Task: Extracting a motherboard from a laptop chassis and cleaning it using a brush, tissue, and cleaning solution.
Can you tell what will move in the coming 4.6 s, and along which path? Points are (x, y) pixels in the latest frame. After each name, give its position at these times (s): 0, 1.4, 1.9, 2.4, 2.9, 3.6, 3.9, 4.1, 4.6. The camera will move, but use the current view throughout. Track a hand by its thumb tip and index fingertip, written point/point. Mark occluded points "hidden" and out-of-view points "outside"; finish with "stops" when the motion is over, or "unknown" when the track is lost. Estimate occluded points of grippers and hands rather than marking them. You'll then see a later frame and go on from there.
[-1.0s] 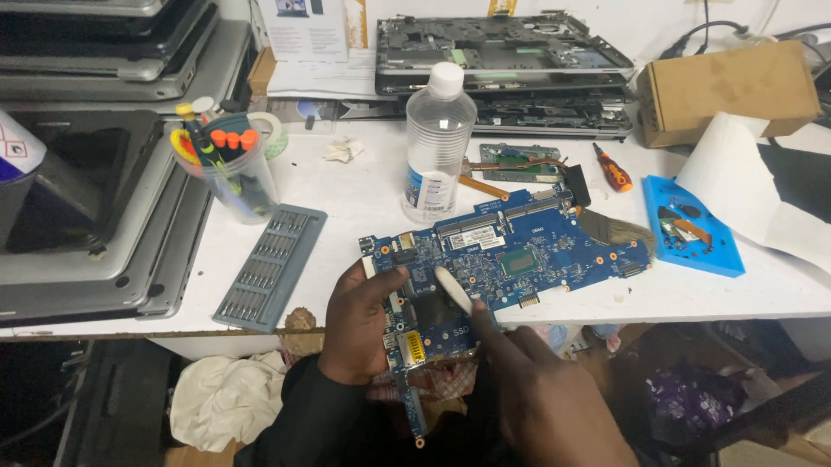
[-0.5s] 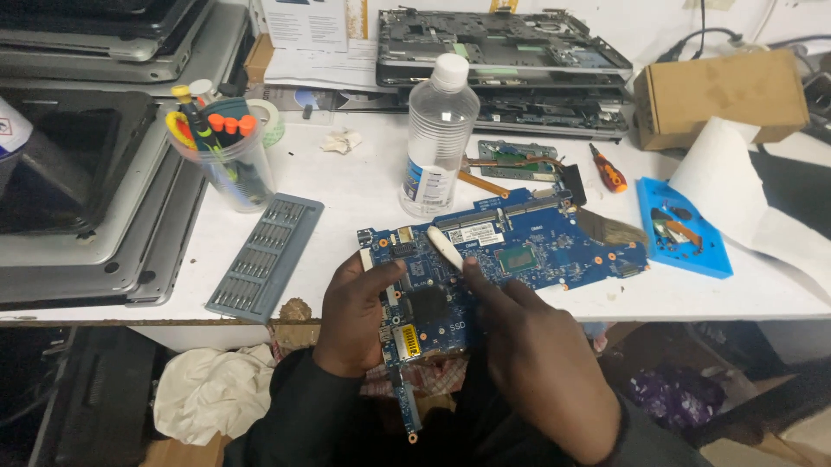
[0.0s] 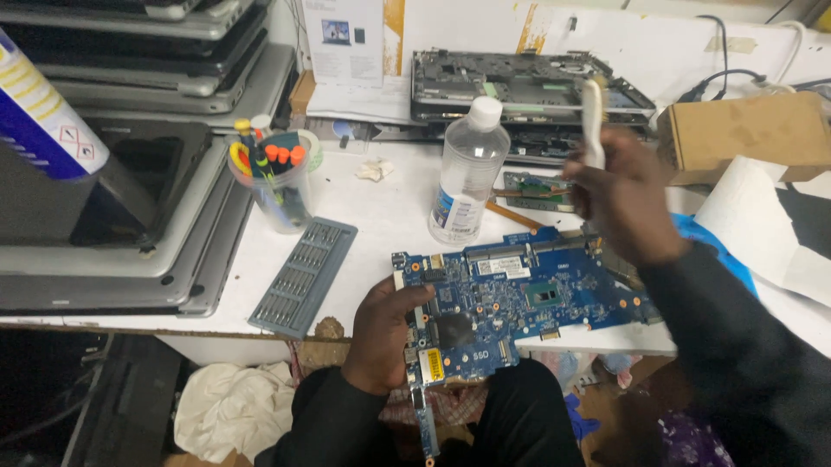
white toothbrush: (593, 136) (627, 264) (599, 262) (627, 267) (647, 280) (641, 298) (629, 273) (619, 278) (610, 273)
clear plastic bottle with white cap: (469, 173) (597, 266) (575, 259) (606, 262) (619, 272) (612, 288) (605, 263) (594, 268) (586, 262)
left hand: (427, 285)/(433, 276) (418, 292)/(425, 286) (415, 294)/(430, 295) (423, 291)/(422, 300) (419, 289)/(423, 297) (417, 290)/(426, 294) (415, 292)/(427, 293) stops
right hand: (569, 166)/(580, 157) (634, 297)/(592, 231) (613, 280)/(583, 231) (648, 274)/(655, 244) (666, 278)/(652, 251) (655, 306)/(641, 265) (648, 279)/(632, 238) (635, 280)/(626, 247) (629, 270)/(635, 250)

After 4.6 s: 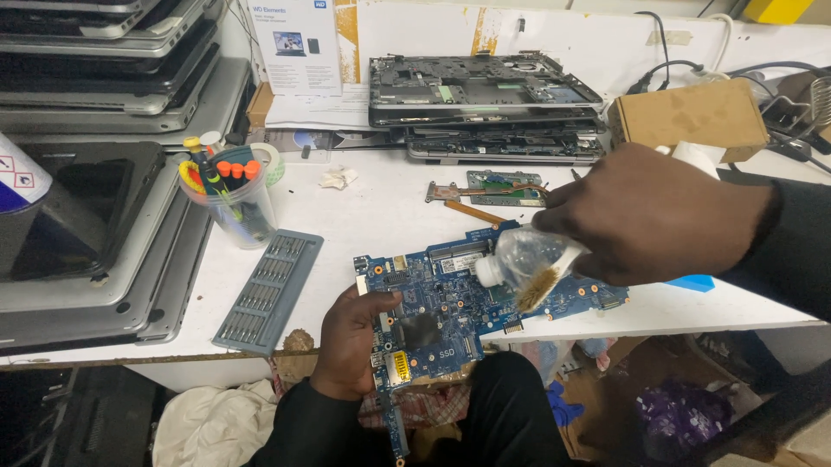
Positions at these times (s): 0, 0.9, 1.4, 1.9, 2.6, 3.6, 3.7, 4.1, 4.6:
blue laptop motherboard: (465, 296) (468, 302) (468, 299) (467, 297) (466, 297) (481, 310) (483, 306) (481, 306) (474, 302)
white toothbrush: (564, 262) (442, 180) (537, 270) (486, 310) (463, 297) (481, 310) (512, 284) (523, 315) (526, 310)
clear plastic bottle with white cap: (540, 253) (407, 175) (414, 177) stops
left hand: (383, 302)/(396, 296) (392, 294)/(394, 290) (389, 295)/(392, 292) (387, 293)/(391, 297) (387, 297)/(393, 297) (406, 317)/(412, 315) (402, 315)/(413, 313) (398, 327)/(405, 316) (394, 329)/(399, 318)
right hand: (580, 257)/(584, 238) (406, 197)/(408, 128) (550, 284)/(526, 268) (515, 325)/(488, 307) (488, 305)/(475, 300) (516, 320)/(494, 313) (540, 294)/(524, 288) (556, 320)/(533, 320) (557, 317)/(538, 314)

